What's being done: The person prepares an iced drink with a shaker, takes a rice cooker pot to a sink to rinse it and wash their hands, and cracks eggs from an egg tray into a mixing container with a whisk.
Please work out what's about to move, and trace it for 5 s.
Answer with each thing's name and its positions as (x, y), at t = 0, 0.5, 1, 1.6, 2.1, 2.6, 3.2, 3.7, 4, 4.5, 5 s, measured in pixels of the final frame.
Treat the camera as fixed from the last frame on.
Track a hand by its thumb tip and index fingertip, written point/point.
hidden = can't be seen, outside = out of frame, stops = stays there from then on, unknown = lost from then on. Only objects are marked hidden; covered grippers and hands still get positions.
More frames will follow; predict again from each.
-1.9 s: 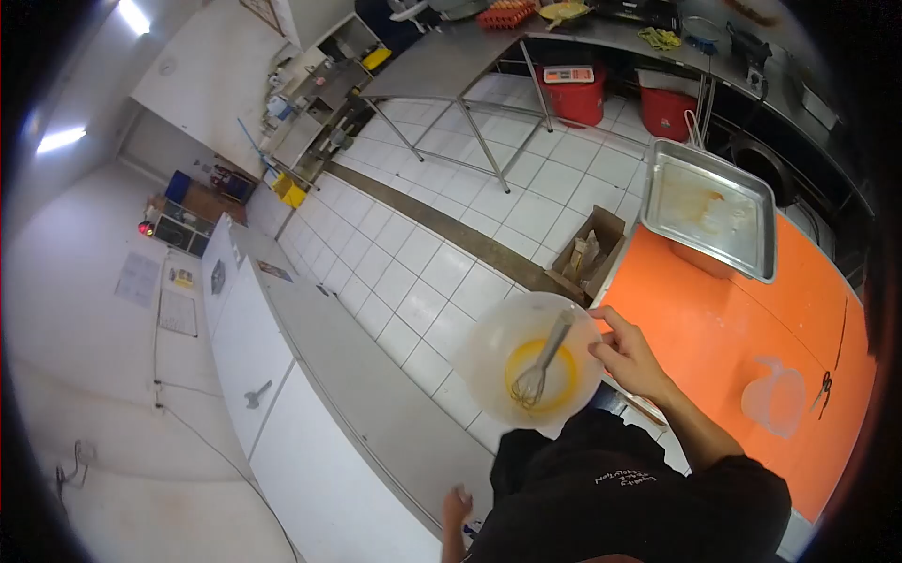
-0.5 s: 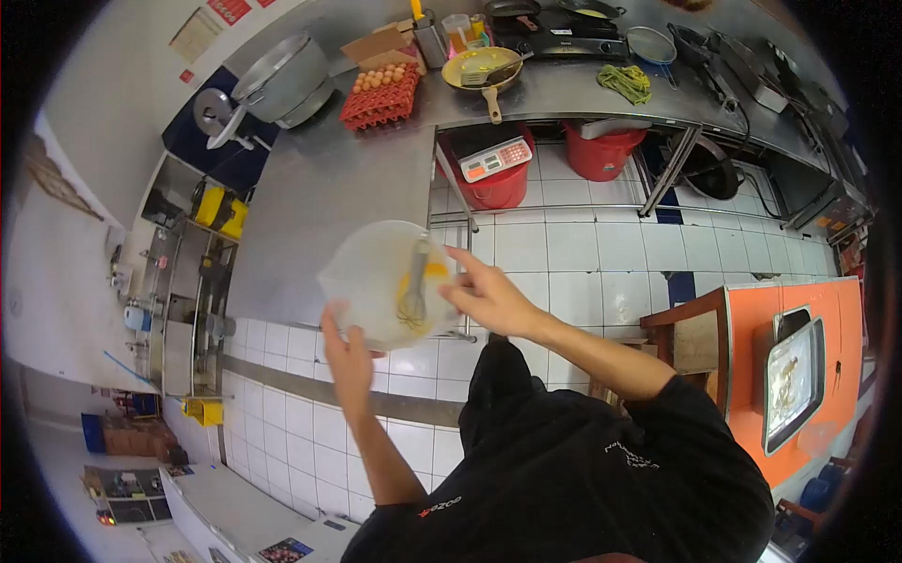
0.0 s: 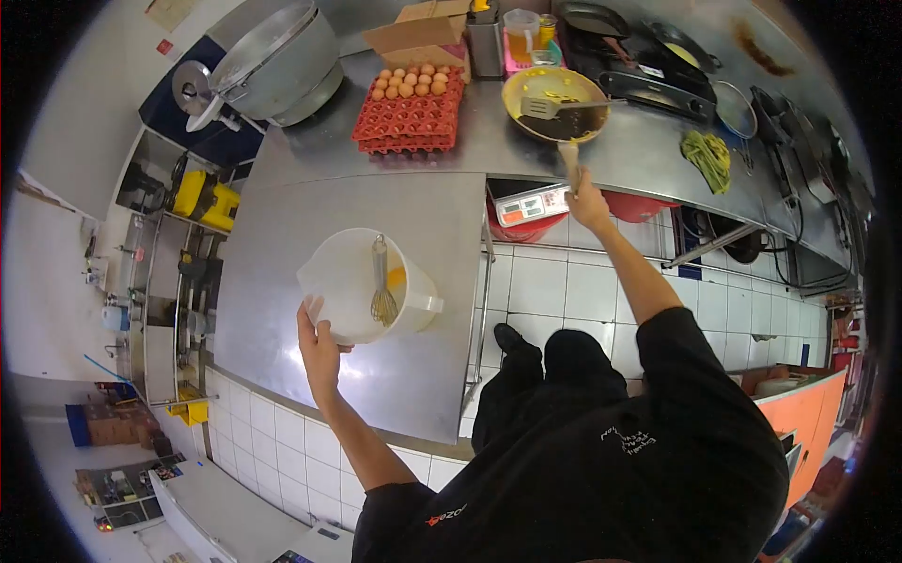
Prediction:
translucent plastic mixing jug with whisk: (366, 286) (353, 214) (379, 189) (389, 198) (392, 205) stops
brown egg: (438, 89) (438, 89) (437, 86) (415, 139) (379, 178) (385, 188) (374, 155) (401, 95) (436, 101) stops
brown egg: (440, 79) (440, 79) (440, 79) (440, 79) (440, 79) (440, 79) (440, 79) (440, 79) (444, 76) (451, 71) (422, 108)
brown egg: (378, 94) (378, 94) (378, 94) (378, 94) (378, 94) (378, 94) (378, 94) (378, 94) (378, 94) (378, 94) (334, 70)
left hand: (321, 321)/(313, 296) (303, 232)/(300, 228) (354, 212)/(310, 229) (368, 223)/(343, 233) (384, 175)/(357, 155) (389, 180)/(367, 162) (363, 190)/(353, 172) (386, 89)/(360, 84) (388, 82)/(372, 74) (380, 97)/(373, 89) (322, 65)/(330, 63)
right hand: (567, 189)/(584, 168) (514, 106)/(514, 96) (435, 86)/(432, 72) (417, 137)/(393, 129) (371, 159)/(364, 171) (381, 166)/(374, 179) (385, 148)/(350, 148) (406, 89)/(389, 74) (432, 83)/(425, 71) (446, 59)/(444, 61) (424, 102)/(405, 98)

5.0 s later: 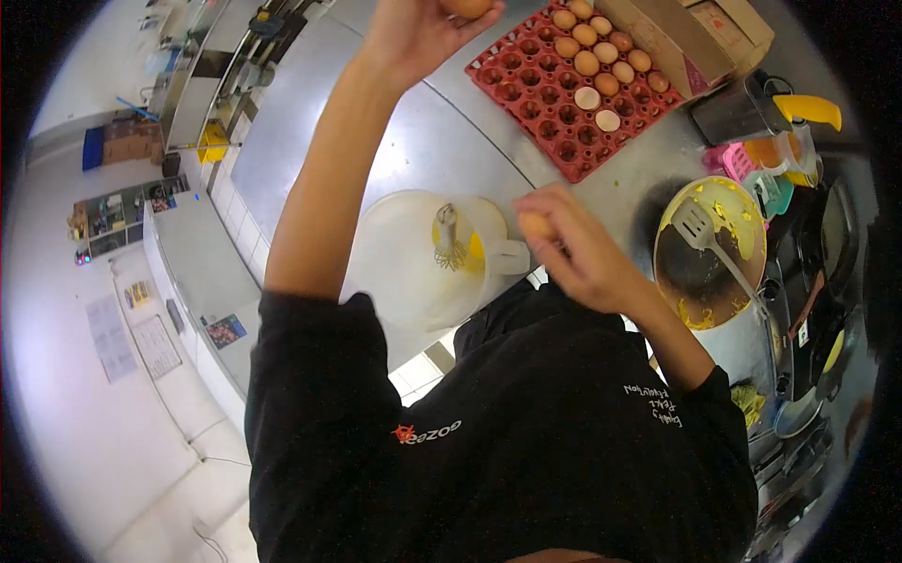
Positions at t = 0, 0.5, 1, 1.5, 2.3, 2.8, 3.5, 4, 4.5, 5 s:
brown egg: (536, 225) (476, 250) (441, 250) (440, 235) (569, 113) stops
brown egg: (467, 6) (385, 293) (377, 313) (377, 291) (469, 269) (442, 283) (420, 270) (566, 75) hidden hidden
left hand: outside (415, 290)/(398, 252) (405, 302)/(387, 275) (409, 280)/(397, 258) (418, 276)/(393, 234) (449, 302)/(423, 261) (405, 285)/(386, 256) (524, 84)/(519, 53) (595, 85)/(601, 62) (588, 78)/(595, 60)
right hand: (534, 242)/(521, 204) (453, 284)/(432, 258) (419, 298)/(394, 270) (412, 302)/(386, 267) (460, 289)/(439, 254) (432, 292)/(427, 265) (433, 293)/(419, 264) (556, 88)/(564, 58) (597, 83)/(610, 54) (595, 86)/(613, 68)

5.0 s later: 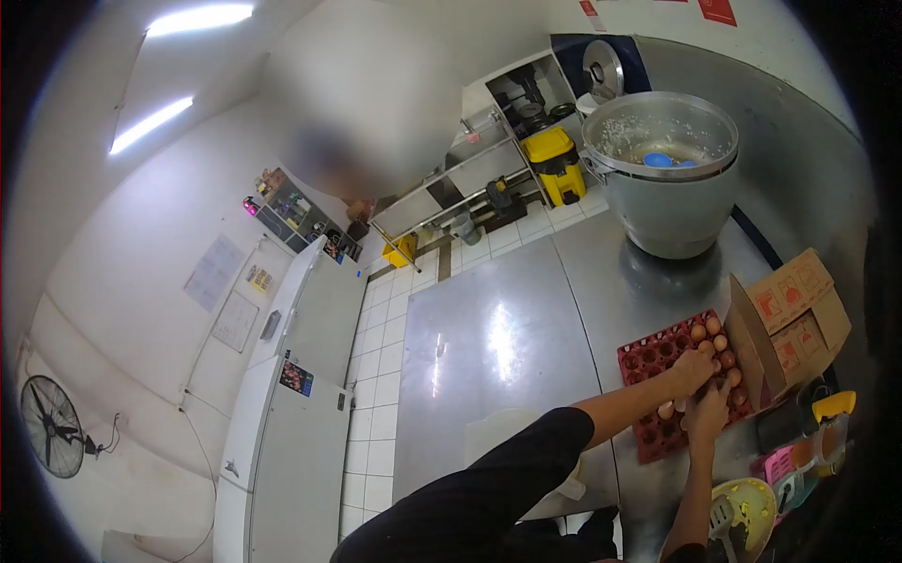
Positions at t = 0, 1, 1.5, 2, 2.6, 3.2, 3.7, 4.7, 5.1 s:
brown egg: hidden (555, 479) (524, 460) (525, 440) (624, 417) (652, 392) stops
brown egg: hidden (495, 474) (483, 472) (476, 462) (502, 460) (548, 466) (523, 476) (626, 413) (661, 399)
left hand: (691, 385)/(703, 371) (518, 480)/(522, 457) (505, 474)/(508, 450) (490, 467)/(495, 449) (512, 444)/(522, 442) (517, 455)/(523, 436) (520, 484)/(524, 453) (507, 451)/(506, 429) (388, 475)/(381, 462)
right hand: (691, 393)/(711, 381) (541, 488)/(541, 469) (505, 471)/(510, 451) (524, 467)/(511, 440) (603, 436)/(618, 409) (543, 476)/(547, 449) (515, 484)/(523, 458) (613, 423)/(625, 398) (668, 379)/(680, 359)

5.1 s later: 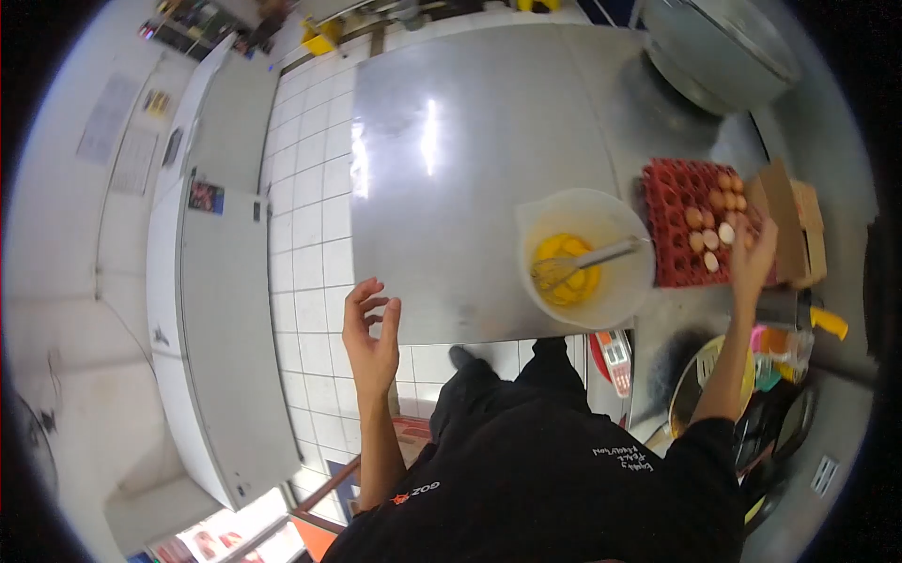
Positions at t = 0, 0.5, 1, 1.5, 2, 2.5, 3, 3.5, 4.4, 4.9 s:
large metal rice cooker pot with blue scoop: (740, 35) (740, 35) (740, 35) (740, 35) (740, 35) (740, 35) (740, 35) (740, 35) (738, 37) (740, 5)
left hand: (396, 302)/(376, 281) (137, 421)/(124, 414) unknown
right hand: (740, 216)/(751, 203) (314, 292)/(307, 282) unknown

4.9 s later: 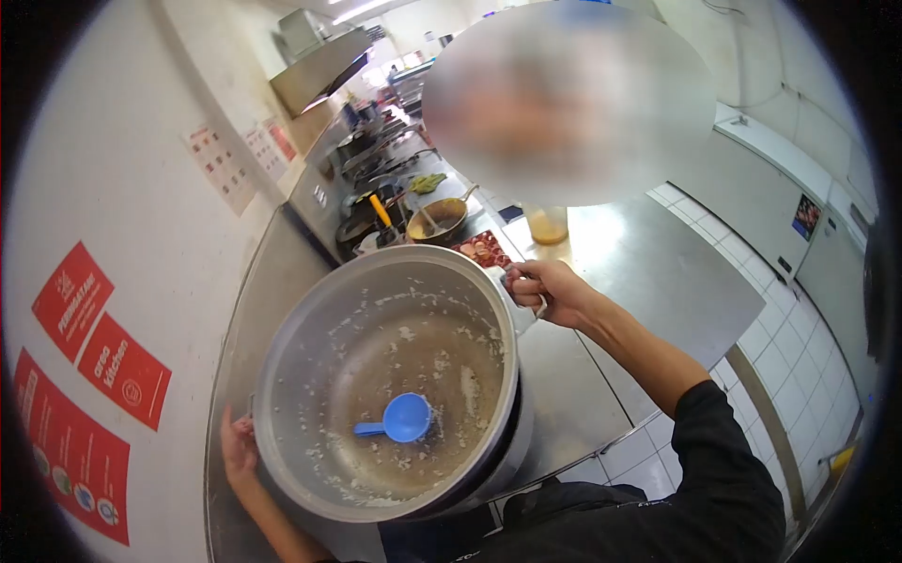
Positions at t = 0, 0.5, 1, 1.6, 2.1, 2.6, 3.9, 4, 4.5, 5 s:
large metal rice cooker pot with blue scoop: (386, 383) (439, 363) (309, 385) (169, 502) hidden hidden hidden hidden hidden hidden
left hand: (227, 400)/(255, 413) (173, 320)/(203, 315) (231, 92)/(261, 132) outside unknown
right hand: (514, 265)/(516, 276) (724, 236)/(741, 271) unknown

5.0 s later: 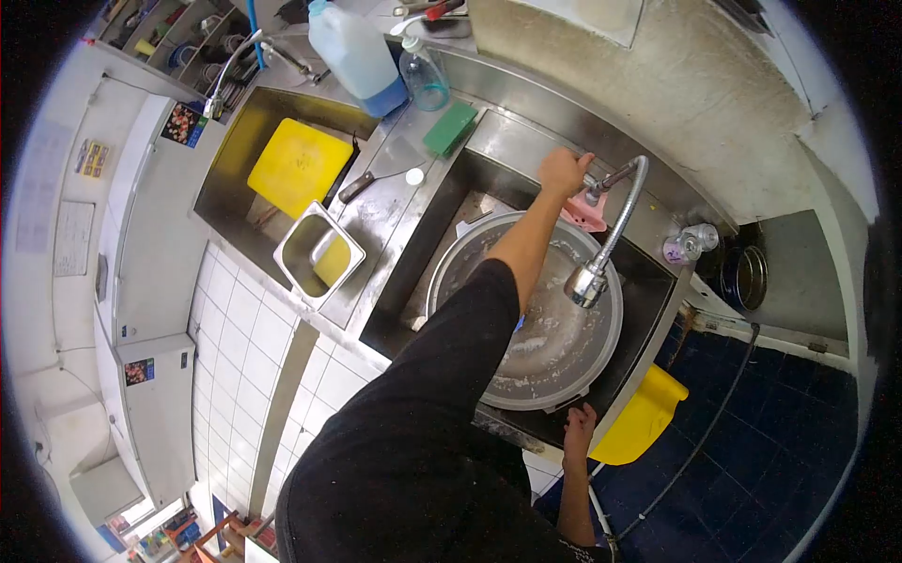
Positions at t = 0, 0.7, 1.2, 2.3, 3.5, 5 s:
left hand: (591, 158)/(578, 162) (597, 279)/(590, 241) (586, 281)/(586, 268) (528, 312)/(517, 323) (517, 398)/(524, 354) (252, 547)/(245, 544)
right hand: (571, 408)/(581, 403) (588, 253)/(567, 231) (588, 266)/(572, 253) (541, 263)/(538, 255) (589, 401)/(607, 381) (287, 446)/(291, 443)

